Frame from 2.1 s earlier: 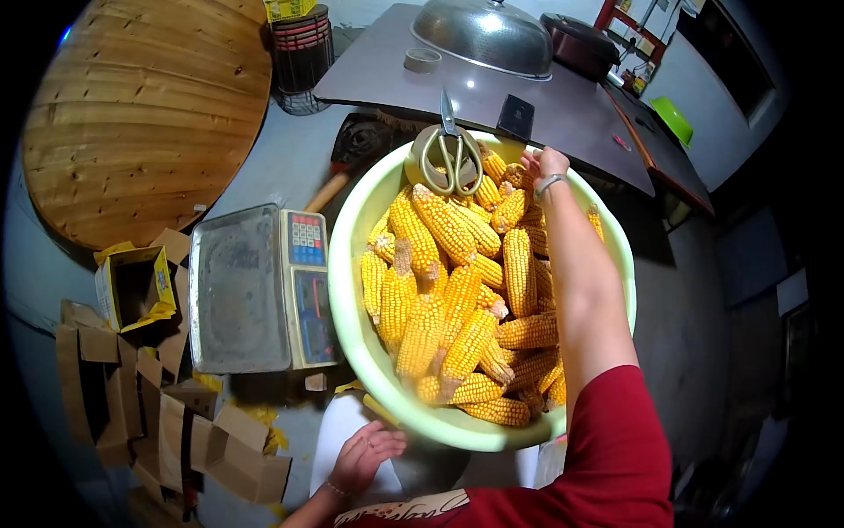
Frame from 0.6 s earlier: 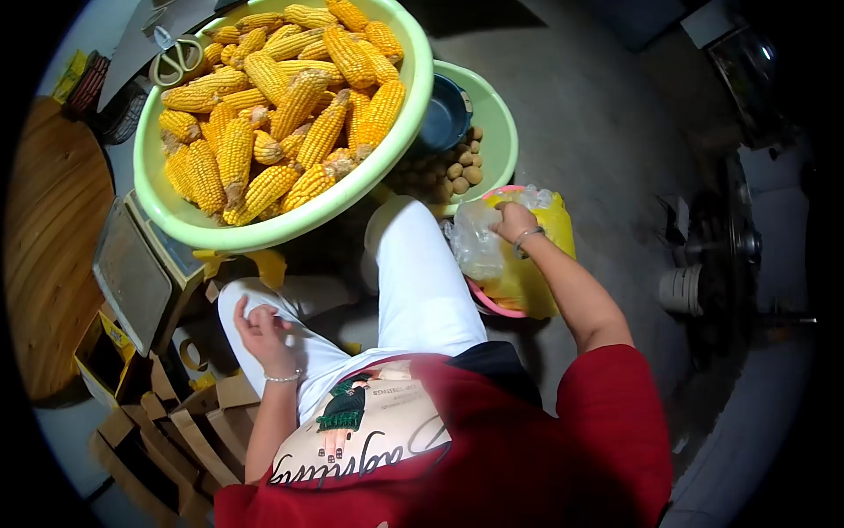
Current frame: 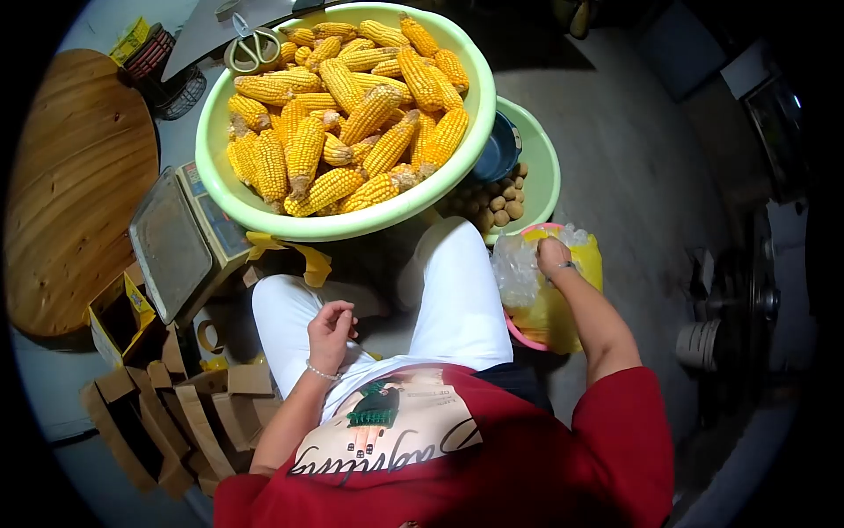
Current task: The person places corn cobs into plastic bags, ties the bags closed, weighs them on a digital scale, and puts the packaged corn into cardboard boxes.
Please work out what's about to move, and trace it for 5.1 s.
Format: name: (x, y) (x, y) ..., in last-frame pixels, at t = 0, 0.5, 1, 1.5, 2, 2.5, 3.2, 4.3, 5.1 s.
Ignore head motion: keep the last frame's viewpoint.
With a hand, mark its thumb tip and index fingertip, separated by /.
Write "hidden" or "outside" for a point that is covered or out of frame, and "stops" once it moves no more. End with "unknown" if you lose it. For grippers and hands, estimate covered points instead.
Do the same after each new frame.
clear plastic bag: hidden hidden (525, 263) (510, 248) (377, 289) (346, 324) (305, 304) (347, 210) (357, 186)
left hand: (349, 312)/(351, 307) (356, 316)/(359, 311) (354, 319)/(357, 314) (433, 340)/(412, 262) (337, 293)/(336, 278) (318, 321)/(314, 304) (272, 298)/(267, 289) (302, 216)/(303, 217) (311, 204)/(300, 203)
right hand: (540, 255)/(542, 253) (561, 251)/(561, 240) (559, 231)/(558, 229) (545, 174)/(531, 167) (422, 221)/(400, 215) (348, 307)/(324, 286) (312, 269)/(288, 257) (386, 188)/(377, 171) (373, 113)/(365, 110)

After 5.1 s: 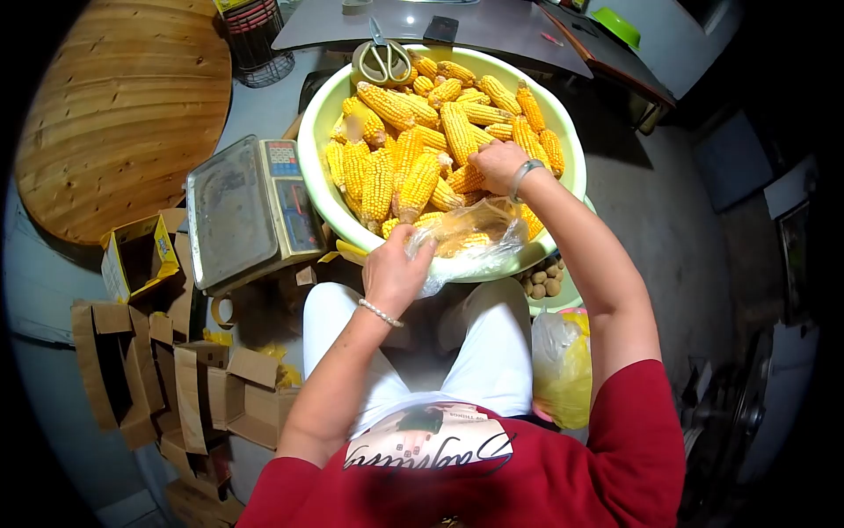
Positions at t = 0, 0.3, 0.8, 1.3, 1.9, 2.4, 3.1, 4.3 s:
clear plastic bag: (472, 240) (466, 240) (472, 238) (451, 242) (458, 228) (453, 226) (461, 225) (450, 214)
yellow corn cob: (472, 174) (468, 176) (538, 124) (456, 229) (462, 224) (456, 223) (466, 245) (444, 248)
left hand: (427, 242)/(411, 235) (418, 254)/(410, 236) (413, 232)/(409, 235) (407, 225)/(411, 229) (418, 239)/(408, 227) (391, 238)/(389, 222) (421, 169)/(432, 154) (467, 154)/(468, 161)
right hand: (491, 174)/(482, 168) (488, 178)/(480, 169) (542, 154)/(532, 109) (481, 253)/(452, 210) (506, 199)/(516, 164) (519, 184)/(515, 189) (545, 185)/(536, 179) (495, 173)/(485, 142)

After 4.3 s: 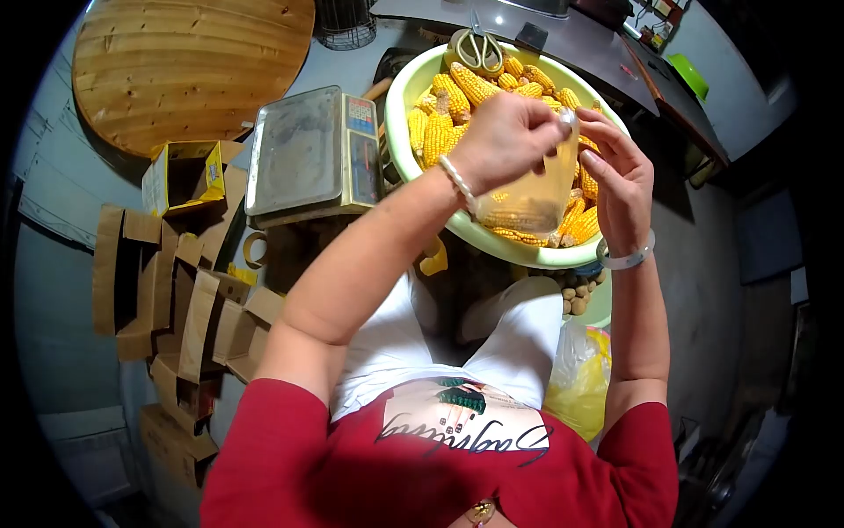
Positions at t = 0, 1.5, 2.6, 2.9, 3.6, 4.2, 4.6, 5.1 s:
clear plastic bag: (530, 189) (298, 134) stops
yellow corn cob: (521, 215) (302, 142) stops
left hand: (567, 133)/(564, 141) (275, 115)/(266, 97) (323, 429)/(320, 427) (323, 439)/(318, 437) (320, 442)/(316, 439) (399, 323)/(400, 331) (294, 201)/(290, 201) (283, 114)/(244, 94)
right hand: (586, 154)/(582, 128) (491, 346)/(479, 341) (512, 416)/(503, 410) (513, 421)/(509, 417) (536, 422)/(530, 423) (435, 278)/(416, 255) (451, 301)/(450, 293) (428, 310)/(428, 304)

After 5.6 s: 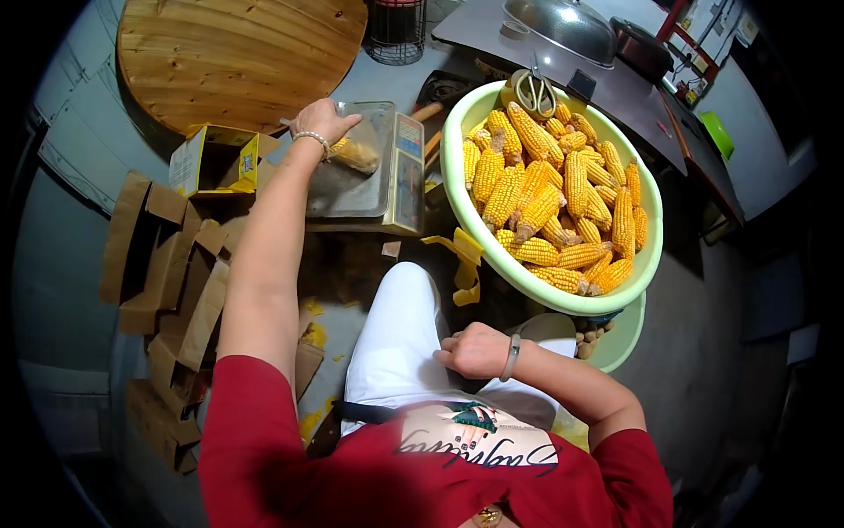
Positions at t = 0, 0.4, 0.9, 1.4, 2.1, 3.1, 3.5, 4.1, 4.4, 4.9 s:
clear plastic bag: (352, 144) (351, 141) (359, 144) (448, 125) (564, 246) (555, 258) (546, 261) (552, 259) (563, 269) (552, 264)
yellow corn cob: (352, 154) (351, 153) (360, 165) (441, 155) (553, 273) (550, 269) (547, 268) (554, 272) (564, 278) (553, 276)
left hand: (358, 119)/(333, 115) (347, 106)/(339, 112) (355, 89)/(351, 95) (484, 53)/(482, 57) (619, 202)/(614, 200) (611, 229)/(610, 228) (616, 224)/(614, 217) (567, 241)/(574, 216) (572, 273)/(580, 240) (553, 252)/(568, 238)
right hand: (453, 362)/(454, 357) (454, 352)/(454, 349) (467, 342)/(465, 337) (524, 271)/(518, 259) (586, 245)/(586, 222) (617, 239)/(604, 237) (584, 266)/(585, 261) (598, 231)/(575, 245) (595, 242)/(578, 249) (574, 248)/(574, 240)

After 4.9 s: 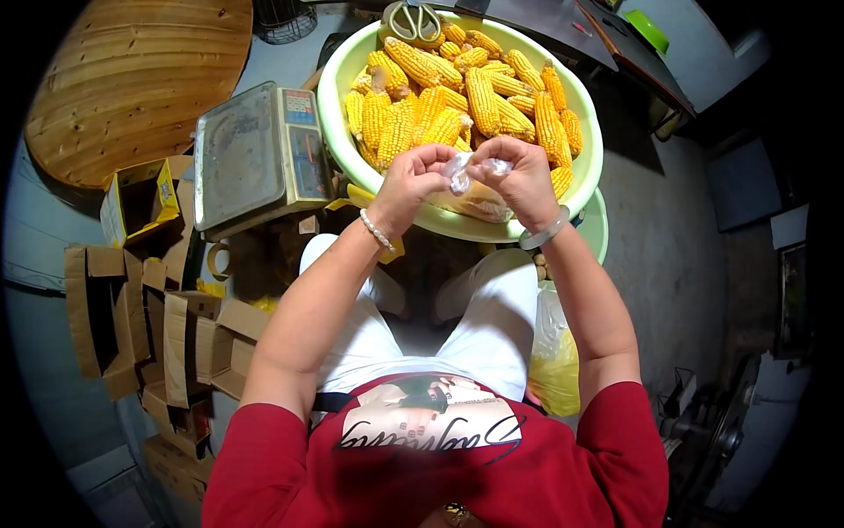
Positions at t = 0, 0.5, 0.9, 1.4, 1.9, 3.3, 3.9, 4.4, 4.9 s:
clear plastic bag: (472, 193) (465, 187) (456, 189) (470, 195) (478, 192) (204, 353) (230, 353) (235, 342) (271, 337)
yellow corn cob: (477, 205) (467, 199) (462, 198) (474, 204) (476, 203) (216, 356) (243, 355) (244, 344) hidden
left hand: (448, 180)/(463, 160) (450, 157)/(452, 153) (420, 159)/(420, 153) (451, 155)/(452, 128) (469, 174)/(478, 163) (203, 342)/(200, 345) (226, 349)/(228, 346) (236, 343)/(236, 341) (275, 357)/(279, 354)
right hand: (472, 169)/(471, 159) (475, 163)/(481, 159) (486, 182)/(495, 180) (462, 168)/(463, 160) (467, 151)/(464, 152) (344, 249)/(341, 245) (326, 282)/(321, 277) (323, 286)/(316, 280) (314, 290)/(307, 286)

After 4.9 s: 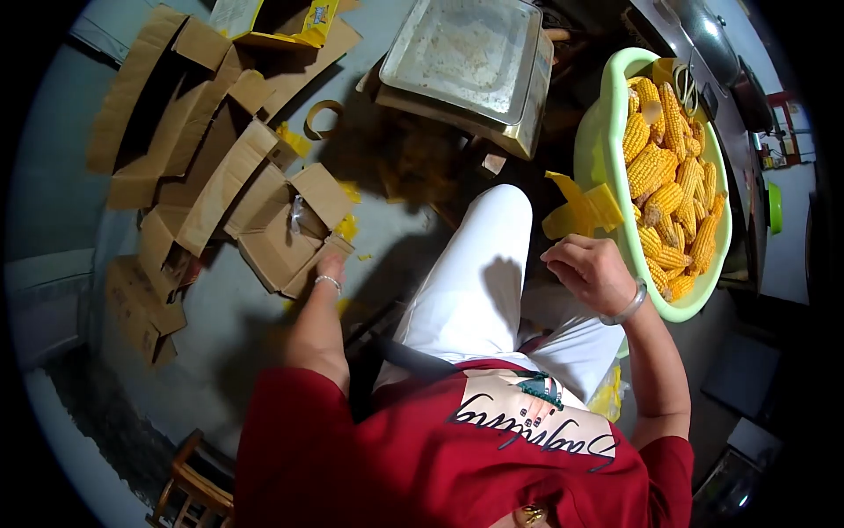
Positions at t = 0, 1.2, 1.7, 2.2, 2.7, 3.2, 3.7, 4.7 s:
small open brown cardboard box: (287, 230) (328, 228) (338, 230) (367, 235) stops
left hand: (335, 254)/(337, 252) (399, 264)/(377, 241) (396, 266)/(388, 258) (407, 228)/(404, 218) (548, 232)/(552, 220) (676, 475)/(677, 469) (674, 519)/(677, 521) (647, 422)/(653, 415)
right hand: (556, 268)/(552, 259) (555, 248)/(548, 240) (598, 358)/(592, 343) unknown

